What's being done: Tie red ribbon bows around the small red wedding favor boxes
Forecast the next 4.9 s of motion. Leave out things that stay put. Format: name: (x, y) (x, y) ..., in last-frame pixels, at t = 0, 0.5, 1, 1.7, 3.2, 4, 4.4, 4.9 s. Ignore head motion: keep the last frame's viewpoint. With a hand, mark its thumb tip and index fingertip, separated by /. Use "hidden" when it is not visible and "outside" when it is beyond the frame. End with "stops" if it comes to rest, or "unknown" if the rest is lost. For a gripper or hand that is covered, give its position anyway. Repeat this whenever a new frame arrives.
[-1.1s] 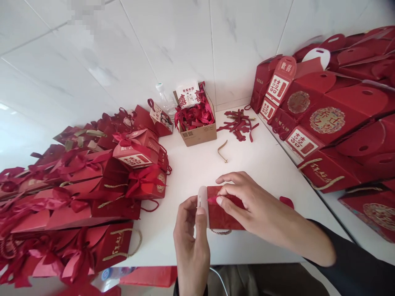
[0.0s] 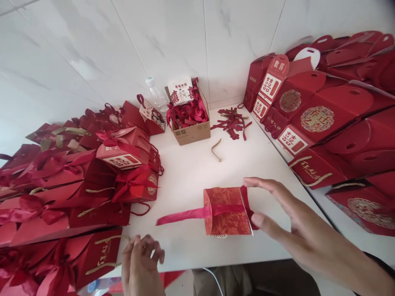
small red gold-patterned favor box: (227, 211) (231, 213) (229, 209) (247, 215) (244, 216) stops
red satin ribbon: (216, 211) (230, 211) (226, 206) (241, 201) (230, 204) (224, 223) (224, 222) (231, 216)
left hand: (141, 234)/(140, 241) (206, 207)/(208, 202) (195, 219)/(206, 226) (226, 201)/(233, 198) (225, 201)/(228, 199) (241, 240)/(218, 196) (241, 228)/(234, 201) (214, 219)/(220, 211)
right hand: (253, 215)/(246, 182) (254, 207)/(251, 210) (254, 195)/(244, 184) (265, 188)/(252, 180) (241, 193)/(248, 201) (255, 219)/(242, 191) (252, 224)/(237, 192) (262, 206)/(255, 210)

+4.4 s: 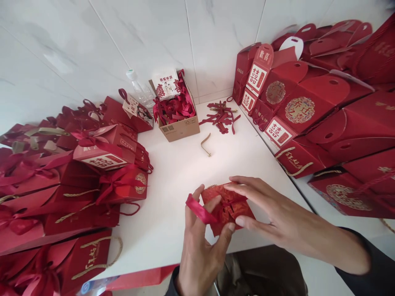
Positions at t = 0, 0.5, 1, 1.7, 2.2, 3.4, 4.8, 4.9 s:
red satin ribbon: (210, 217) (216, 211) (225, 205) (224, 210) (223, 208) (222, 209) (227, 201) (228, 198)
left hand: (227, 221)/(220, 196) (200, 214)/(207, 206) (198, 206)/(205, 196) (199, 195)/(202, 190) (189, 209)/(200, 218) (185, 202)/(189, 195) (218, 201)/(219, 198) (215, 200)/(220, 197)
right hand: (237, 216)/(224, 187) (247, 198)/(240, 202) (253, 194)/(247, 193) (252, 195)/(232, 185) (246, 202)/(239, 211) (251, 198)/(248, 202) (250, 199)/(246, 201) (249, 200)/(244, 201)

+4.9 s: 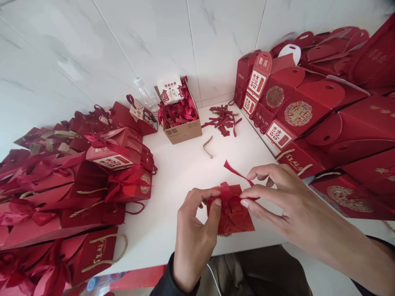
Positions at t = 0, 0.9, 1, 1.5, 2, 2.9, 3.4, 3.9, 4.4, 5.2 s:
small red gold-patterned favor box: (230, 210) (225, 213) (225, 213) (226, 216) (224, 218) (223, 223) (230, 224) (235, 221) (240, 217) (240, 216)
red satin ribbon: (228, 197) (226, 204) (224, 206) (224, 208) (224, 211) (221, 200) (221, 207) (226, 209) (228, 208) (237, 211)
left hand: (216, 199)/(221, 196) (197, 198)/(206, 210) (191, 199)/(201, 209) (206, 209)/(208, 203) (192, 207)/(202, 205) (217, 212)/(216, 206) (218, 214)/(225, 197) (221, 217)/(225, 195) (208, 216)/(217, 214) (223, 220)/(235, 204)
right hand: (248, 198)/(244, 200) (244, 192)/(239, 195) (250, 190)/(249, 197) (249, 201)/(244, 204) (252, 205)/(249, 211) (226, 205)/(222, 214) (227, 210)/(216, 214) (228, 212)/(220, 221) (250, 208)/(232, 197) (266, 200)/(261, 203)

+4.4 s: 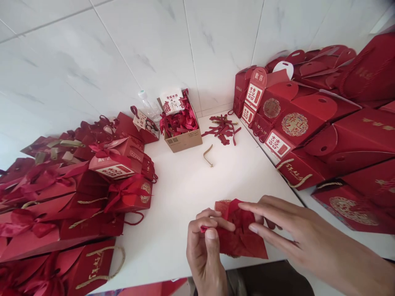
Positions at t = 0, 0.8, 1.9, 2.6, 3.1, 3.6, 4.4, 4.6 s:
red satin ribbon: (228, 220) (237, 223) (237, 218) (234, 214) (233, 215) (239, 216) (235, 221) (234, 221)
left hand: (208, 228)/(217, 226) (224, 233)/(235, 216) (235, 205)/(243, 206) (241, 209)/(244, 240) (241, 210)/(243, 215) (236, 211)/(237, 220) (234, 226)/(240, 214) (232, 229)/(244, 213)
right hand: (251, 220)/(232, 209) (267, 212)/(262, 215) (252, 217)/(244, 217) (248, 210)/(235, 212) (247, 220)/(243, 225) (257, 212)/(249, 212) (244, 219)/(237, 221) (242, 218)/(235, 222)

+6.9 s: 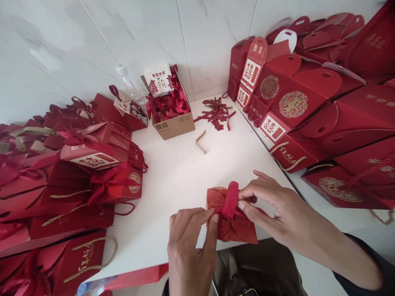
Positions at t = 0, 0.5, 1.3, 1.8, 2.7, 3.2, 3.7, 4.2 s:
left hand: (211, 217)/(217, 214) (200, 223)/(205, 236) (215, 226)/(216, 213) (222, 210)/(227, 211) (215, 194)/(216, 191) (212, 229)/(217, 234) (227, 235)/(225, 224) (219, 228)/(225, 226)
right hand: (241, 201)/(243, 208) (253, 194)/(255, 202) (252, 192)/(248, 180) (245, 192)/(229, 169) (248, 227)/(252, 232) (243, 192)/(242, 195) (242, 224)/(248, 227) (241, 194)/(243, 192)

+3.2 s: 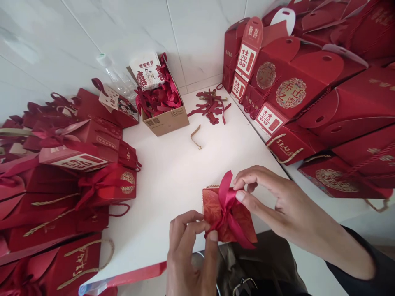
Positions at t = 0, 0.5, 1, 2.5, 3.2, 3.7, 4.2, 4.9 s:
left hand: (208, 229)/(213, 234) (223, 235)/(221, 224) (215, 228)/(221, 225) (212, 218)/(216, 225) (215, 228)/(222, 243) (223, 194)/(224, 187) (214, 189)/(215, 190) (216, 201)/(210, 182)
right hand: (239, 190)/(238, 193) (238, 222)/(245, 225) (236, 192)/(238, 189) (232, 197)/(228, 202) (239, 180)/(237, 184) (242, 215)/(248, 226) (248, 222)/(255, 231) (238, 229)/(228, 233)

